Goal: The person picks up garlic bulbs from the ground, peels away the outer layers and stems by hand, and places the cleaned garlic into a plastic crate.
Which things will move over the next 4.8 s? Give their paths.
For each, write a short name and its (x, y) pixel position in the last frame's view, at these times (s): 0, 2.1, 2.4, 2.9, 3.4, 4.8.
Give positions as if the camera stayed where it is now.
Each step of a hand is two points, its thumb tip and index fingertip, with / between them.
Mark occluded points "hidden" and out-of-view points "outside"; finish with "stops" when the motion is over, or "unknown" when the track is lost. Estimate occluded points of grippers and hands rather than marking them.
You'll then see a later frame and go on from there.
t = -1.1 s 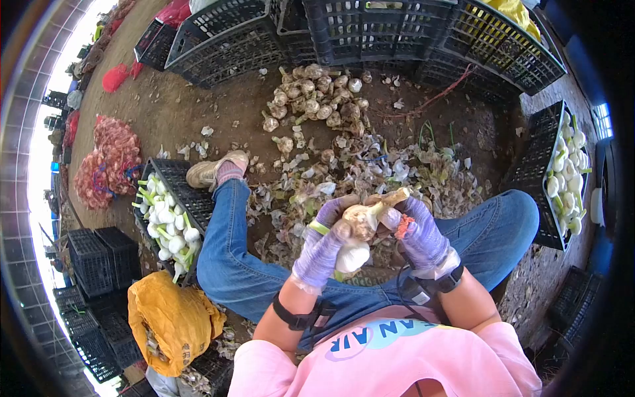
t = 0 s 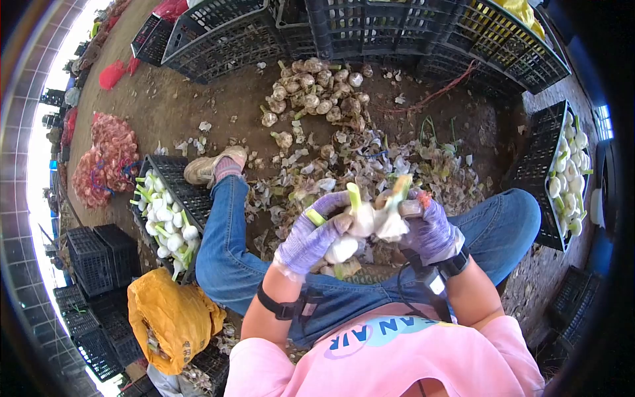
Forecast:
garlic bulb with green stem: (284, 140) (284, 140) (283, 135) (346, 156) (372, 213) (350, 211)
left hand: (347, 218)/(354, 199) (299, 160)/(289, 156) (282, 138)/(270, 137) (360, 173)/(344, 142) (383, 238)/(365, 183) (333, 222)/(329, 191)
right hand: (423, 194)/(388, 192) (507, 129)/(489, 120) (388, 164)/(383, 159) (370, 164)/(367, 149) (391, 203)/(384, 193) (406, 197)/(396, 172)

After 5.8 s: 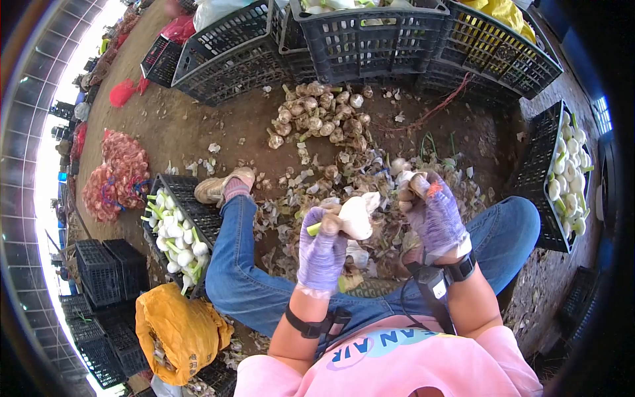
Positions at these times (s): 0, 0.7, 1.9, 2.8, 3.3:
garlic bulb with green stem: (354, 217) (349, 213) (291, 157) (346, 268) (348, 259)
garlic bulb with green stem: (275, 141) (275, 141) (287, 146) (363, 238) (370, 233)
left hand: (331, 222)/(339, 214) (327, 202)/(338, 204) (295, 146)/(286, 142) (359, 250)/(361, 218) (355, 235)/(362, 214)
right hand: (417, 182)/(412, 181) (365, 233)/(365, 217) (366, 186)/(363, 182) (388, 234)/(380, 224) (427, 213)/(391, 209)

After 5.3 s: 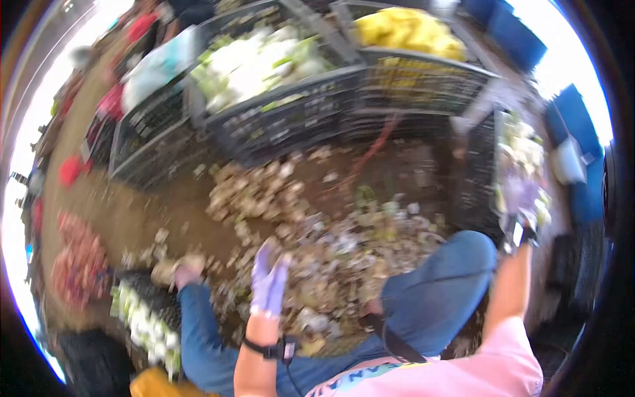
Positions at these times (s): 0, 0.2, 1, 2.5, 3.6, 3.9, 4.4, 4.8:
garlic bulb with slender stem: hidden hidden (290, 248) (310, 326) (296, 316) (281, 320) (291, 324) (287, 295)
left hand: (287, 257)/(269, 241) (245, 251)/(235, 244) (304, 265)/(280, 235) (279, 320)/(314, 310) (299, 321)/(293, 309) (272, 334)/(258, 318) (279, 337)/(267, 318) (282, 308)/(273, 286)
right hand: (510, 174)/(510, 158) (433, 190)/(417, 184) (315, 244)/(312, 237) (327, 324)/(322, 312) (349, 307)/(323, 297) (377, 290)/(365, 256) (337, 299)/(328, 296) (309, 314)/(307, 293)

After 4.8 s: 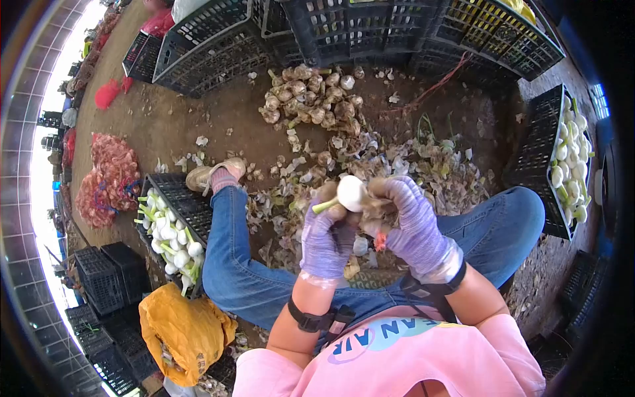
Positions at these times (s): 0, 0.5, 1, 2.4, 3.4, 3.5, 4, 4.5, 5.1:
garlic bulb with slender stem: (350, 193) (318, 175) (334, 184) (346, 268) (329, 249) (339, 252) (332, 237) hidden hidden
small garlic bulb: (324, 158) (324, 158) (336, 168) (365, 243) (347, 221) (362, 225) (342, 205) hidden hidden
heap of unpeeled garlic: (314, 97) (314, 97) (314, 97) (314, 97) (314, 97) (314, 97) (314, 97) (314, 97) (298, 93)
left hand: (340, 208)/(332, 183) (320, 155)/(314, 153) (343, 166)/(329, 156) (351, 254)/(353, 221) (331, 235)/(328, 208) (348, 247)/(343, 222) (326, 213)/(323, 185) (261, 32)/(258, 33) (282, 70)/(264, 71)
right hand: (372, 219)/(377, 189) (374, 203)/(375, 194) (379, 190)/(375, 178) (395, 231)/(377, 225) (410, 227)/(414, 196) (378, 249)/(383, 225) (393, 221)/(386, 197) (399, 191)/(388, 185) (380, 174)/(377, 172)

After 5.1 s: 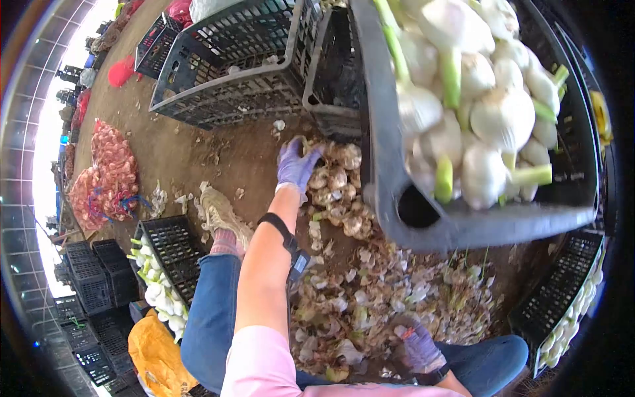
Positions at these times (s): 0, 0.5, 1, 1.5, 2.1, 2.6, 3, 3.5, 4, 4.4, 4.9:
garlic bulb with thin stem: hidden hidden (297, 199) (364, 284) outside outside outside outside (339, 394) (355, 396) (303, 283)
heap of unpeeled garlic: (335, 184) (333, 199) (387, 220) stops
left hand: (321, 150)/(296, 139) (364, 170)/(338, 155) (300, 194)/(290, 184) (356, 289)/(352, 277) outside outside outside outside outside/(329, 382) (335, 396)/(350, 381) (311, 267)/(296, 249)
right hand: (398, 330)/(396, 321) (408, 325)/(407, 315) (395, 335)/(393, 328) (394, 349)/(405, 328) outside outside outside outside outside outside (381, 368)/(385, 355)

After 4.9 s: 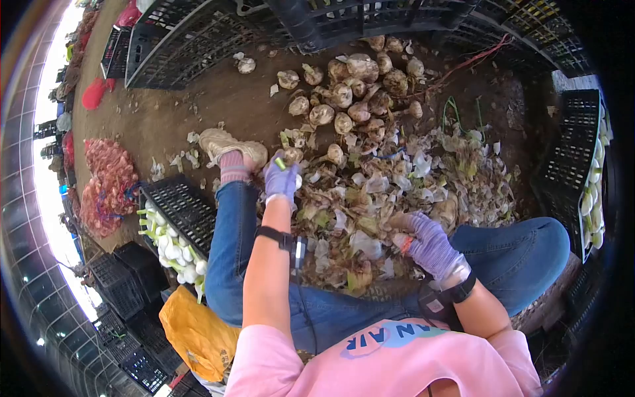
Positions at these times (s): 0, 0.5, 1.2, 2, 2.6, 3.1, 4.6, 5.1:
garlic bulb with thin stem: (296, 182) (309, 225) (349, 343) (340, 329) (333, 318) (471, 299) hidden hidden
large garlic bulb: (292, 156) (363, 209) (376, 311) (381, 288) (338, 268) (474, 244) hidden hidden
garlic bulb with dry stem: hidden hidden hidden hidden hidden hidden (435, 201) (395, 323)
left hand: (297, 160)/(279, 149) (373, 240)/(355, 193) (364, 329)/(391, 294) (381, 288)/(376, 268) (318, 313)/(311, 265) (468, 329)/(474, 262) (434, 199)/(418, 173) (406, 331)/(385, 299)
right hand: (397, 239)/(396, 222) (410, 229)/(403, 208) (419, 335)/(412, 312) (406, 343)/(404, 313) (541, 284)/(546, 249) (486, 256)/(463, 231) (460, 209)/(447, 184) (415, 322)/(410, 284)

